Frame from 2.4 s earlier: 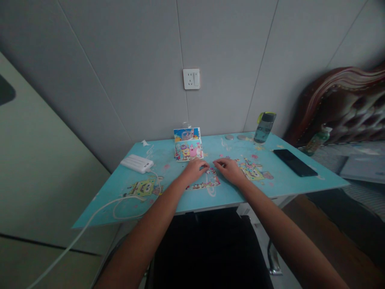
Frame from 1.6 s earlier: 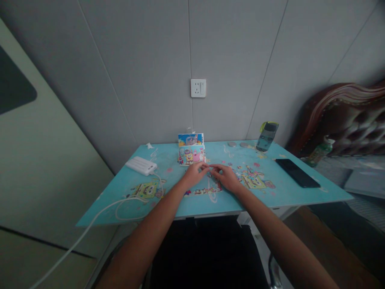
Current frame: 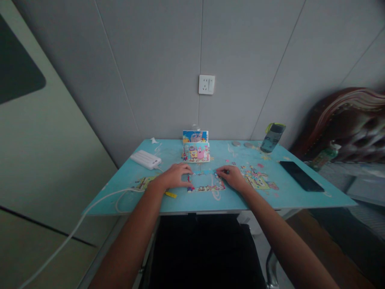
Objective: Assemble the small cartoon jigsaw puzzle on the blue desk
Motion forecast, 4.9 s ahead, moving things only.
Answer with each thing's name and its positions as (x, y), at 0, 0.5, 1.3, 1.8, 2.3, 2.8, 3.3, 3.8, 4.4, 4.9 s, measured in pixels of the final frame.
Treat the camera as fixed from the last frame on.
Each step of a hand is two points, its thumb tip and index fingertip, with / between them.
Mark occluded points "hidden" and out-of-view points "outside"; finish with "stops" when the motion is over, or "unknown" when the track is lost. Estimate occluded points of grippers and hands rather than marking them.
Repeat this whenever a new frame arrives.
left hand: (193, 188)/(194, 176) (194, 189)/(195, 175) (194, 189)/(195, 176) (194, 188)/(194, 175) (193, 188)/(194, 175) (194, 188)/(194, 175) (193, 187)/(195, 175) (192, 179)/(194, 175) (192, 176)/(195, 174) (191, 175)/(194, 174)
right hand: (218, 173)/(216, 173) (217, 173)/(216, 173) (217, 174)/(216, 174) (217, 174)/(216, 175) (217, 174)/(217, 175) (220, 172)/(217, 170) (217, 175)/(216, 175) (216, 174)/(217, 175) (217, 175)/(218, 175) (226, 168)/(225, 169)

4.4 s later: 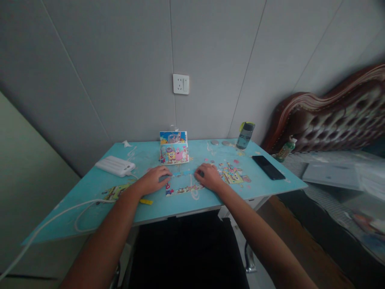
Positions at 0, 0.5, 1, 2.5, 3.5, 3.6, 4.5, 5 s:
multicolored puzzle piece: hidden hidden hidden hidden hidden (212, 164) (187, 174) (191, 174)
right hand: (196, 175)/(197, 175) (204, 166)/(204, 168) (235, 169)/(236, 170) (201, 172)/(197, 169) (221, 165)/(221, 166) (214, 164)/(215, 164) (185, 170)/(184, 167) (190, 169)/(190, 166)

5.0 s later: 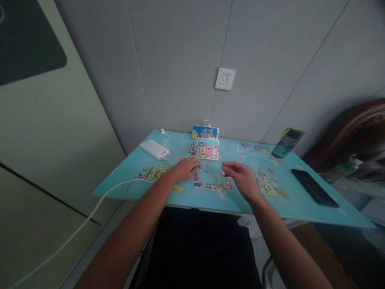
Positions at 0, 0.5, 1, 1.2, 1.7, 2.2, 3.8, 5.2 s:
multicolored puzzle piece: (223, 173) (240, 172) hidden hidden hidden hidden hidden hidden
right hand: (224, 167)/(222, 164) (241, 169)/(239, 168) (242, 168)/(240, 165) (240, 169)/(238, 163) (240, 169)/(238, 168) (240, 170)/(238, 167) (236, 172)/(234, 171) (222, 175)/(219, 175)

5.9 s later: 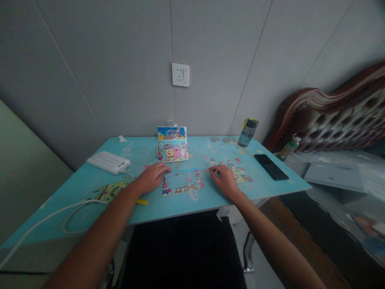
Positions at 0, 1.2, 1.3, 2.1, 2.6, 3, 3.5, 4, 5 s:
pink puzzle piece: hidden hidden hidden (232, 169) (216, 169) (209, 171) (200, 173) (204, 162) (200, 168)
left hand: (163, 172)/(171, 172) (163, 171)/(171, 173) (163, 172)/(171, 173) (163, 172)/(171, 173) (164, 172)/(171, 173) (163, 172)/(171, 173) (163, 173)/(171, 173) (164, 181)/(170, 174) (187, 186)/(191, 180)
right hand: (211, 171)/(209, 170) (233, 170)/(234, 168) (234, 169)/(235, 168) (234, 170)/(231, 170) (219, 169)/(217, 169) (203, 160)/(201, 162) (202, 172)/(199, 172) (206, 160)/(203, 160) (202, 163)/(199, 164)

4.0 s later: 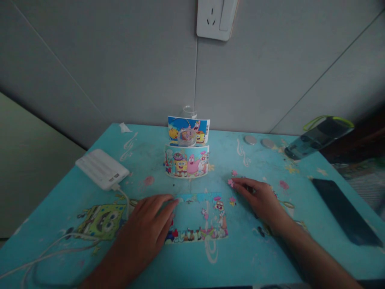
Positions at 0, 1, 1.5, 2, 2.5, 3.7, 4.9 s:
pink puzzle piece: (231, 183) (225, 194) (224, 188) stops
left hand: (170, 215)/(179, 202) (203, 242)/(210, 225) (205, 240)/(211, 224) (202, 240)/(209, 223) (202, 237)/(210, 224) (203, 236)/(210, 224) (206, 239)/(211, 222)
right hand: (236, 185)/(230, 182) (230, 192)/(225, 190) (281, 169)/(276, 165) (275, 172)/(270, 169) (244, 188)/(241, 187) (250, 178)/(244, 180) (244, 184)/(242, 182)

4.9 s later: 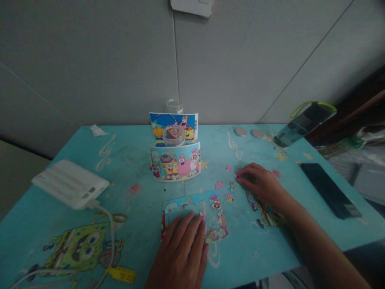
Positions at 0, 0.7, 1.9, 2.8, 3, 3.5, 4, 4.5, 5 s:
dark magenta puzzle piece: (238, 175) (235, 180) (207, 220) (200, 234) (198, 233) (188, 231) (184, 229) stops
pale pink and blue puzzle piece: hidden hidden hidden hidden hidden hidden hidden (196, 219) (192, 234)
left hand: (206, 244)/(210, 224) (209, 243)/(210, 220) (203, 243)/(208, 229) (187, 244)/(198, 230) (187, 241)/(197, 231) (185, 236)/(191, 228) (184, 235)/(187, 221) (184, 234)/(187, 225) (186, 234)/(190, 226)
right hand: (239, 179)/(237, 176) (239, 180)/(233, 175) (210, 220)/(205, 220) (202, 242)/(198, 237) (201, 243)/(196, 235) (203, 234)/(201, 220) (205, 214)/(204, 211) (205, 217)/(202, 219) (203, 227)/(197, 233)

